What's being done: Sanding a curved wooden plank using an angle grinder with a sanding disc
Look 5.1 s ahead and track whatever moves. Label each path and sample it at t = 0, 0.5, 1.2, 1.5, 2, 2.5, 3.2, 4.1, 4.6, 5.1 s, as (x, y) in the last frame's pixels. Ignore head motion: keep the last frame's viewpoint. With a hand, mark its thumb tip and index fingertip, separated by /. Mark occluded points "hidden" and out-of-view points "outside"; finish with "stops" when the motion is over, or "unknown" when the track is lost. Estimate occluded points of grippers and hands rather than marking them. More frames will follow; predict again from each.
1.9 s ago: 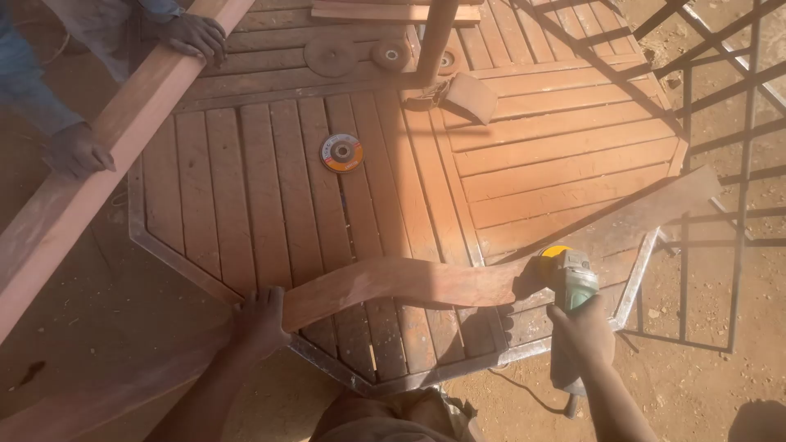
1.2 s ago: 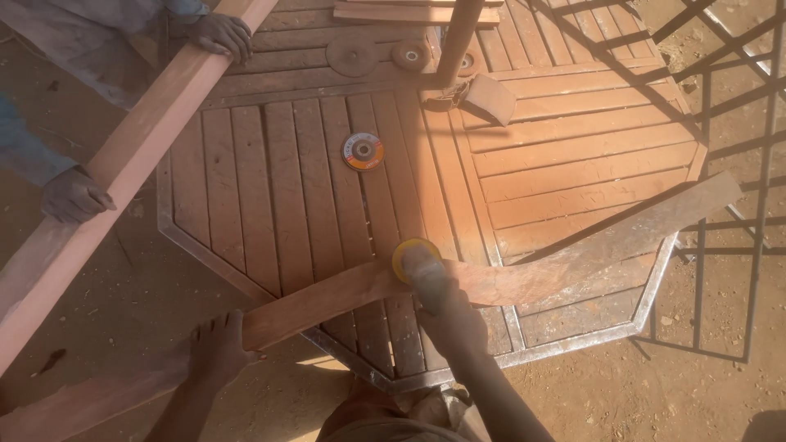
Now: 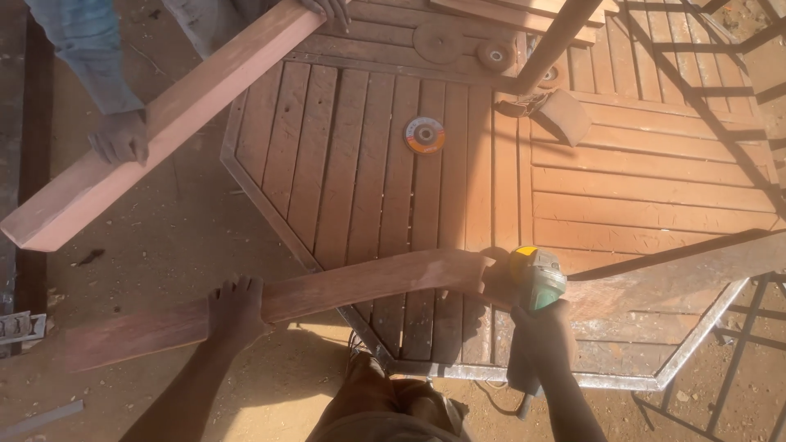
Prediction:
green angle grinder with yellow sanding disc: (540, 297) (383, 346) (377, 352) outside outside outside outside (302, 390) (527, 328) (470, 328)
long curved wooden plank: (440, 269) (459, 285) (454, 285) (408, 315) (372, 337) (369, 339) (360, 344) (430, 305) (460, 282) (473, 279)
left hand: (272, 330)/(255, 289) (286, 369)/(259, 339) (123, 398)/(128, 393) (47, 414)/(119, 400) (24, 418)/(117, 396) (24, 425)/(115, 408) (18, 439)/(112, 417) (237, 421)/(201, 363) (291, 377)/(261, 338) (362, 343)/(349, 296)
right hand: (513, 311)/(543, 314) (388, 378)/(403, 340) (360, 387)/(392, 368) outside outside outside outside (297, 437)/(320, 408) (506, 351)/(532, 344) (467, 367)/(487, 344)

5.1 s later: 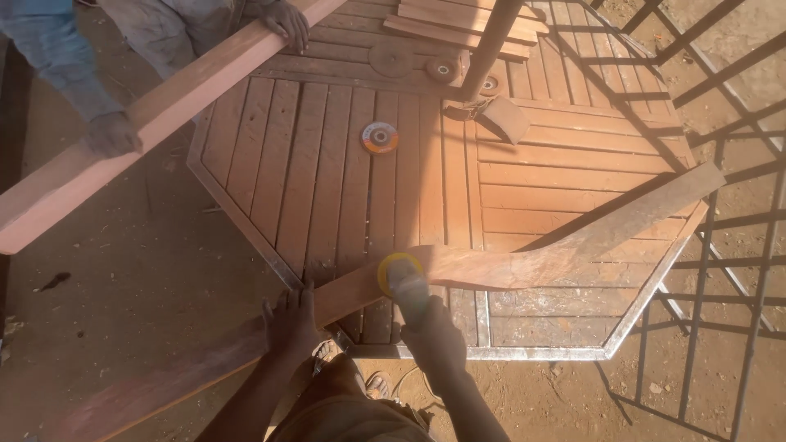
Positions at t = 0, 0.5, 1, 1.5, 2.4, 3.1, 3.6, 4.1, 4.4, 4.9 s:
green angle grinder with yellow sanding disc: (411, 297) (526, 292) (430, 270) (625, 286) (641, 286) (583, 300) (643, 267) (624, 260) (696, 240) (571, 272)
long curved wooden plank: (424, 265) (419, 259) (395, 259) (392, 257) (400, 255) (380, 259) stops
left hand: (320, 332)/(305, 285) (309, 312)/(307, 283) (278, 304)/(273, 268) (439, 301)/(428, 254) (428, 243)/(400, 236) (395, 238)/(368, 236) (390, 236)/(364, 237) stops
right hand: (409, 332)/(428, 312) (500, 308)/(528, 312) (434, 303)/(436, 300) (610, 301)/(632, 298) (630, 308)/(648, 300) (587, 327)/(601, 309) (632, 293)/(653, 287) (622, 285)/(636, 277) (673, 260)/(697, 257) (589, 297)/(592, 285)

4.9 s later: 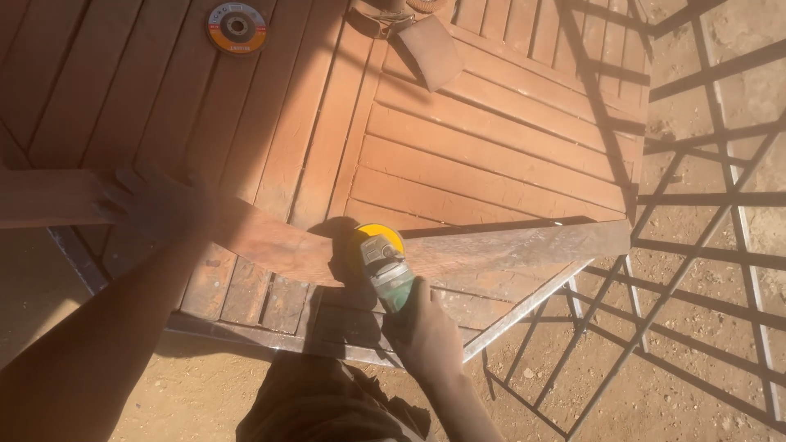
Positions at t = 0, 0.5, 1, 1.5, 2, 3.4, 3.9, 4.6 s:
green angle grinder with yellow sanding disc: (394, 287) (530, 276) (414, 281) (514, 281) (498, 308) (533, 306) (530, 303) (444, 311)
long curved wooden plank: (160, 204) (158, 201) (156, 203) (157, 203) (207, 211) (206, 211) (203, 206) (211, 209)
left hand: (183, 175)/(142, 166) (185, 177)/(150, 167) (183, 176)/(150, 171) (187, 178)/(150, 169) (303, 209)/(293, 236) (295, 215)/(290, 233) stops
right hand: (400, 325)/(412, 310) (501, 297)/(534, 298) (411, 317)/(428, 304) (486, 305)/(520, 302) (475, 330)/(504, 321) (510, 327)/(539, 321) (503, 328)/(534, 324) (445, 342)/(467, 324)

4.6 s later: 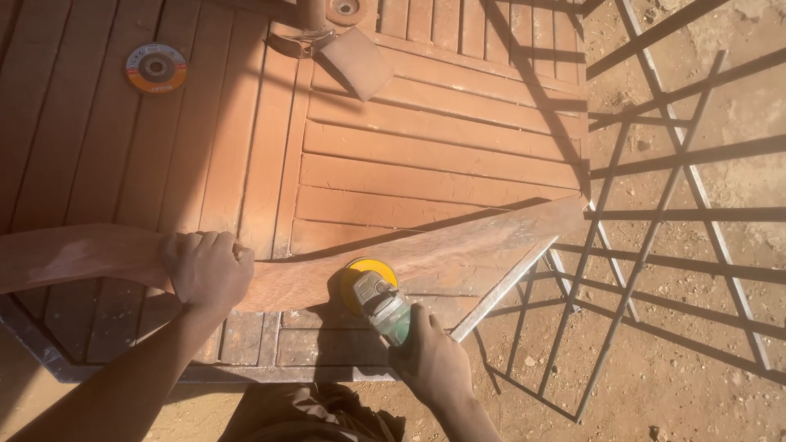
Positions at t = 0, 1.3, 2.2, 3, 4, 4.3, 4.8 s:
green angle grinder with yellow sanding disc: (392, 317) (588, 244) (571, 249) (452, 289) (405, 306) (307, 312) (353, 309)
long curved wooden plank: (133, 254) (132, 252) (126, 252) (121, 256) (101, 255) (95, 255) (102, 256)
left hand: (227, 249)/(228, 260) (229, 247)/(231, 256) (226, 249)/(228, 259) (226, 253)/(227, 261) (78, 255)/(35, 225) (62, 262)/(35, 226) (55, 257)/(40, 228)
right hand: (396, 348)/(416, 326) (555, 257)/(592, 258) (543, 270)/(576, 263) (438, 322)/(465, 304) (372, 331)/(410, 322) (275, 354)/(318, 327) (324, 341)/(362, 330)

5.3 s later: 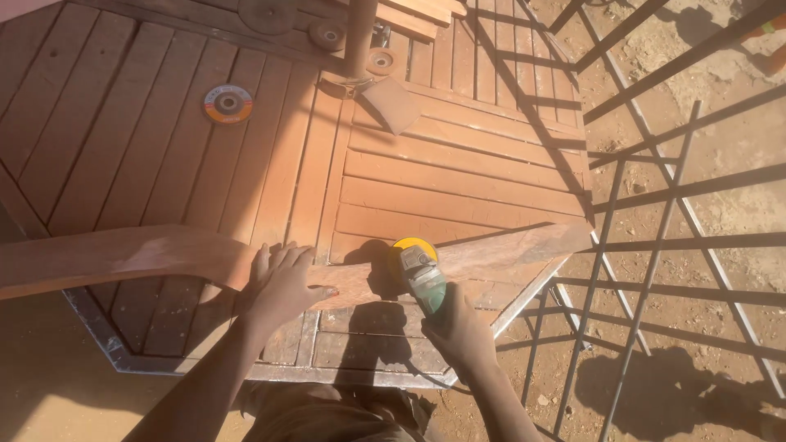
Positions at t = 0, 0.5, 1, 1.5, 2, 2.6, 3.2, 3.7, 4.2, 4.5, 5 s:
green angle grinder with yellow sanding disc: (427, 287) (572, 278) (583, 283) (547, 289) (644, 262) (575, 272) (566, 277) (583, 269) (634, 245) (570, 265) (597, 253)
long curved wooden plank: (190, 250) (235, 258) (251, 263) (274, 258) (274, 260) (285, 260) (290, 265) (284, 262) (271, 257) stops
left hand: (333, 290)/(313, 250) (407, 296)/(389, 263) (402, 244)/(391, 251) (405, 244)/(397, 252) stops
right hand: (430, 325)/(447, 305) (557, 308)/(579, 292) (576, 313)/(592, 297) (543, 317)/(560, 298) (630, 279)/(650, 279) (573, 300)/(587, 287) (573, 302)/(584, 285) (581, 293)/(596, 278) (619, 265)/(640, 259) (575, 290)/(587, 267) (580, 272)/(603, 265)

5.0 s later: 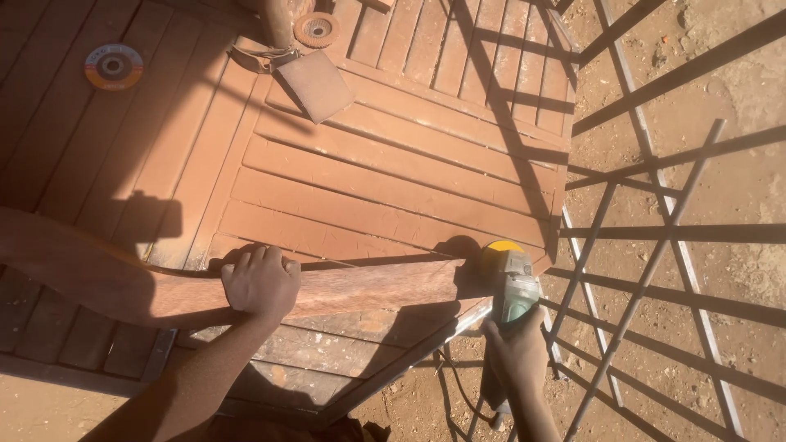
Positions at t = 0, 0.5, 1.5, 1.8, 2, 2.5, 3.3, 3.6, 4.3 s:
green angle grinder with yellow sanding disc: (516, 301) (504, 313) (568, 337) (517, 337) (454, 342) (556, 338) (550, 323) (435, 330) (404, 321)
long curved wooden plank: (68, 262) (76, 258) (100, 264) (92, 270) (99, 277) (91, 268) (70, 262) (77, 266) (63, 261)
right hand: (487, 322)/(521, 317) (480, 340)/(510, 330) (533, 354)/(567, 354) (494, 363)/(525, 358) (449, 376)/(480, 353) (524, 359)/(557, 358) (521, 345)/(554, 348) (436, 363)/(459, 345) (411, 358)/(428, 337)

